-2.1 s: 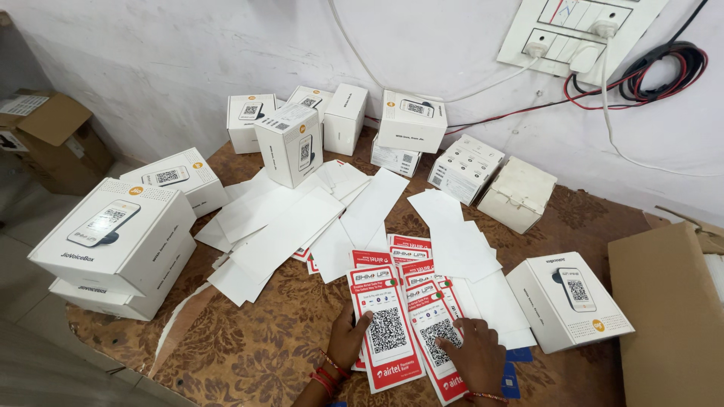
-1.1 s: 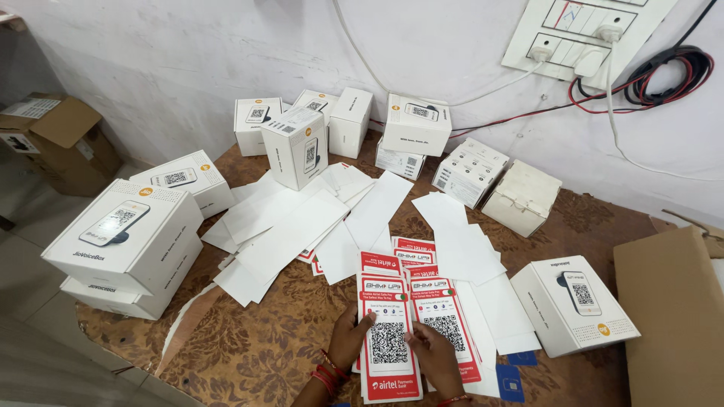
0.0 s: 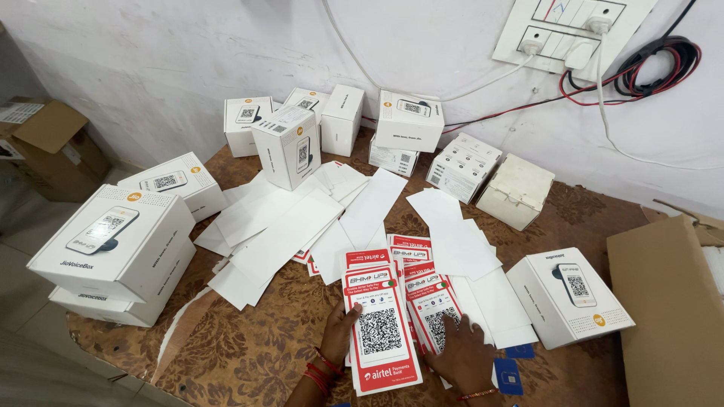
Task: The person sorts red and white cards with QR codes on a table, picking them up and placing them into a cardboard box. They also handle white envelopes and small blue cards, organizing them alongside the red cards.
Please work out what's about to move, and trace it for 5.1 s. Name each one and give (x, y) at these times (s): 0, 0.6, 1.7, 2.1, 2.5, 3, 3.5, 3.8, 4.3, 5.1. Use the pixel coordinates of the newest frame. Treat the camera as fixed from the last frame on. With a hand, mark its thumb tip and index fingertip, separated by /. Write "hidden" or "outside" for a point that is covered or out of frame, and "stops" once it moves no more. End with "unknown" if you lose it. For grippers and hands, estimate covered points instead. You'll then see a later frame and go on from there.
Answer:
stack of red and white QR cards: (379, 329) (380, 331) (380, 334) (381, 325) (383, 330) (385, 330) (382, 328) (382, 327) (378, 326) (409, 316)
red and white QR card: (441, 323) (441, 327) (441, 298) (381, 322) hidden hidden hidden hidden hidden hidden
red and white QR card: hidden hidden (430, 308) (430, 308) (430, 304) (432, 304) (432, 306) (448, 305) (377, 319) hidden
left hand: (359, 306)/(363, 296) (360, 308)/(365, 301) (360, 310)/(366, 304) (376, 318)/(374, 308) (370, 316)/(371, 306) (372, 317)/(371, 308) (368, 314)/(369, 306) (366, 313)/(367, 305) (374, 318)/(373, 309) (392, 335)/(388, 319)
right hand: (425, 356)/(447, 318) (437, 362)/(443, 348) (455, 319)/(458, 316) (383, 353)/(387, 345) (426, 349)/(455, 311) (439, 340)/(461, 301) (438, 339)/(449, 323) (454, 332)/(460, 327) (395, 358)/(416, 336) (420, 339)/(419, 325)

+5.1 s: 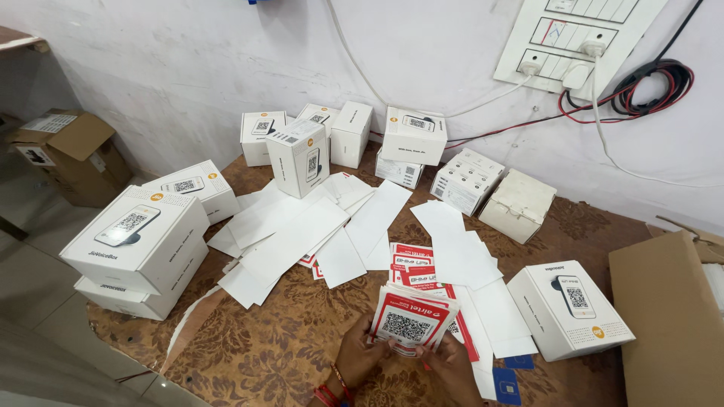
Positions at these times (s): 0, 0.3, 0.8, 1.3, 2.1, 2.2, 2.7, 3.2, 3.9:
stack of red and white QR cards: (409, 322) (418, 317) (411, 325) (493, 316) outside outside outside outside outside
left hand: (392, 339)/(388, 324) (394, 328)/(393, 316) (392, 336)/(383, 326) (474, 345)/(462, 336) outside outside outside outside outside
right hand: (420, 346)/(419, 332) (423, 337)/(418, 330) (416, 344)/(416, 337) (495, 354)/(500, 339) outside outside outside outside outside

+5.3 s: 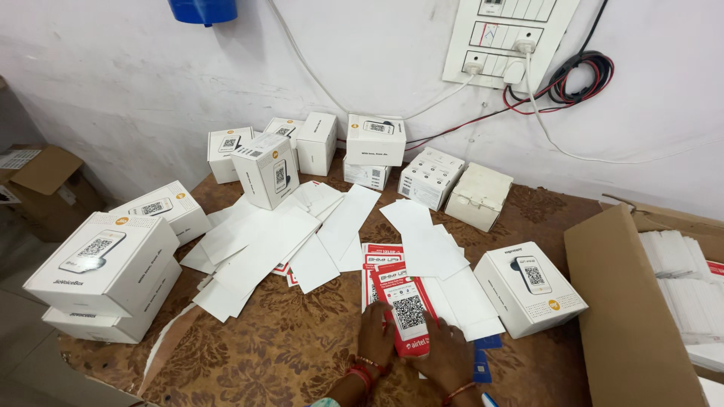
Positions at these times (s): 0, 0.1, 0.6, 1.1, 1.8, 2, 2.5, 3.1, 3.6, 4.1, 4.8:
stack of red and white QR cards: (407, 311) (406, 309) (408, 312) (405, 315) (406, 313) (405, 313) (402, 312) (398, 319) (388, 319) (335, 328) (362, 321)
red and white QR card: hidden hidden hidden hidden hidden hidden hidden (405, 291) (406, 295) (398, 306) (414, 318)
left hand: (391, 319)/(391, 307) (386, 326)/(386, 312) (384, 327)/(379, 308) (386, 329)/(381, 311) (387, 329)/(383, 309) (388, 329)/(384, 309) (383, 326)/(378, 306) (376, 322)/(376, 310) (368, 314)/(374, 316) (332, 313)/(345, 314) (353, 310)/(360, 314)
right hand: (408, 362)/(429, 314) (400, 362)/(425, 319) (400, 361)/(423, 329) (401, 353)/(431, 316) (401, 351)/(432, 309) (402, 351)/(428, 311) (401, 351)/(425, 313) (399, 354)/(417, 318) (405, 334)/(421, 315) (392, 336)/(426, 306) (428, 325)/(433, 328)

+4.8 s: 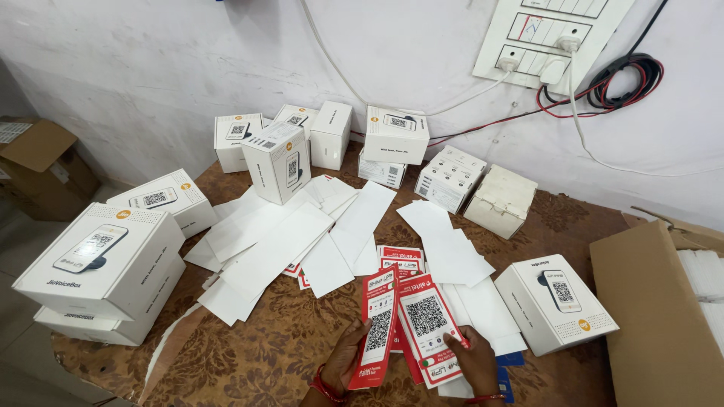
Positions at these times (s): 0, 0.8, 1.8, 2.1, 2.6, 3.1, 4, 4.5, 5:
stack of red and white QR cards: (377, 329) (393, 334) (386, 328) (386, 327) (382, 335) (376, 329) (372, 330) (375, 330) (374, 324)
red and white QR card: (429, 326) (390, 335) hidden hidden hidden hidden hidden hidden hidden
dark red QR card: hidden (438, 321) (429, 320) (477, 312) (382, 338) hidden hidden hidden hidden
red and white QR card: hidden hidden hidden (406, 293) (406, 293) (406, 293) (406, 293) (405, 291) (419, 317)
left hand: (369, 319)/(374, 322) (379, 325)/(385, 319) (370, 316)/(378, 313) (371, 318)/(379, 314) (381, 329)/(384, 316) (364, 316)/(374, 313) stops
right hand: (445, 335)/(449, 338) (416, 356)/(430, 333) (430, 344)/(440, 339) (478, 335)/(482, 328) (400, 354)/(412, 330) (402, 330)/(408, 305) (393, 311)/(399, 296) (392, 316)/(401, 294) (416, 342)/(429, 310)

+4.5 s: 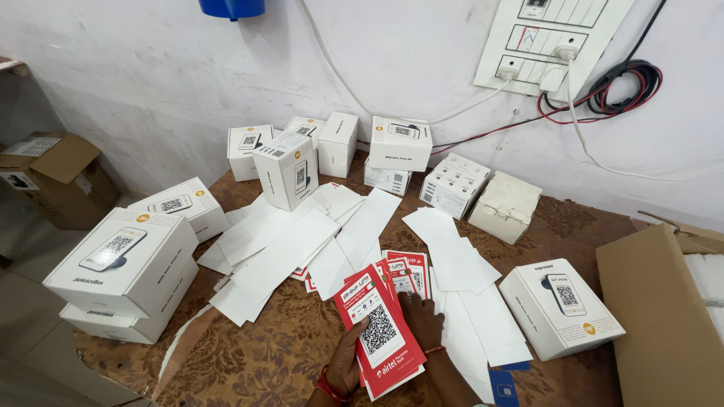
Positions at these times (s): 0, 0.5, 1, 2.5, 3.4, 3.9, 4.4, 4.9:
stack of red and white QR cards: (378, 330) (377, 325) (379, 327) (368, 317) (368, 317) (372, 319) (384, 322) (393, 323)
red and white QR card: (403, 287) (415, 310) (434, 292) (363, 307) hidden hidden hidden hidden
red and white QR card: hidden hidden (401, 281) (401, 281) (404, 285) (416, 296) (438, 279) (394, 316)
left hand: (366, 319)/(373, 315) (365, 318)/(371, 312) (368, 320)/(374, 314) (360, 315)/(370, 311) (361, 316)/(371, 314) (365, 317)/(375, 315) (374, 320)/(382, 317) (383, 329)/(387, 320)
right hand: (394, 318)/(403, 297) (418, 343)/(431, 312) (459, 310)/(481, 289) (405, 317)/(421, 293) (411, 331)/(413, 309) (438, 320)/(442, 331) (463, 307)/(462, 303) (410, 367)/(408, 354)

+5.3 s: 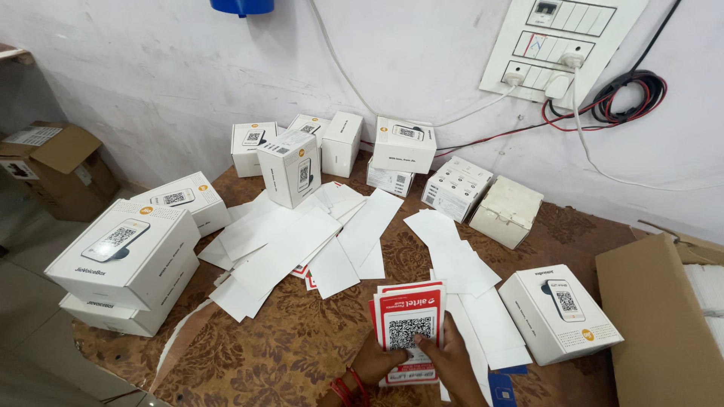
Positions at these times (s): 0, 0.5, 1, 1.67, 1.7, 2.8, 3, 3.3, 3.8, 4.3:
stack of red and white QR cards: (409, 332) (409, 330) (406, 331) (476, 289) (491, 292) outside outside outside outside outside
left hand: (405, 356)/(409, 332) (400, 349)/(396, 318) (388, 348)/(386, 329) (481, 333)/(463, 305) (496, 334)/(477, 306) outside outside outside outside outside
right hand: (417, 337)/(424, 318) (430, 347)/(429, 325) (411, 355)/(409, 339) (507, 334)/(512, 319) (523, 335)/(528, 319) outside outside outside outside outside

